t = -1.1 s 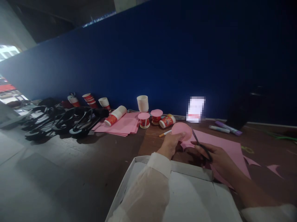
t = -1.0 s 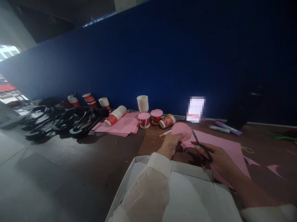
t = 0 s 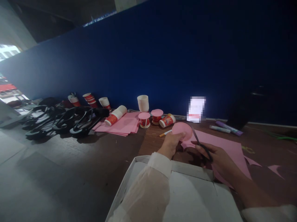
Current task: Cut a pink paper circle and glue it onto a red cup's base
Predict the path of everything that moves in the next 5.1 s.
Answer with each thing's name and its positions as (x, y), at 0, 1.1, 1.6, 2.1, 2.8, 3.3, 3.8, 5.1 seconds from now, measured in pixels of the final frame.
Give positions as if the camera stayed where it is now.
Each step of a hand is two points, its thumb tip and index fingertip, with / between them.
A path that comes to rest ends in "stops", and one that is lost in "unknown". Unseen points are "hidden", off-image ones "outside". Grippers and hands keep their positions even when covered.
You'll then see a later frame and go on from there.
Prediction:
left hand: (187, 132)/(184, 133) (187, 133)/(184, 133) (186, 133)/(183, 133) (186, 130)/(183, 133) (184, 133)/(181, 130) (186, 132)/(182, 131) (188, 134)/(183, 133) (192, 136)/(187, 134)

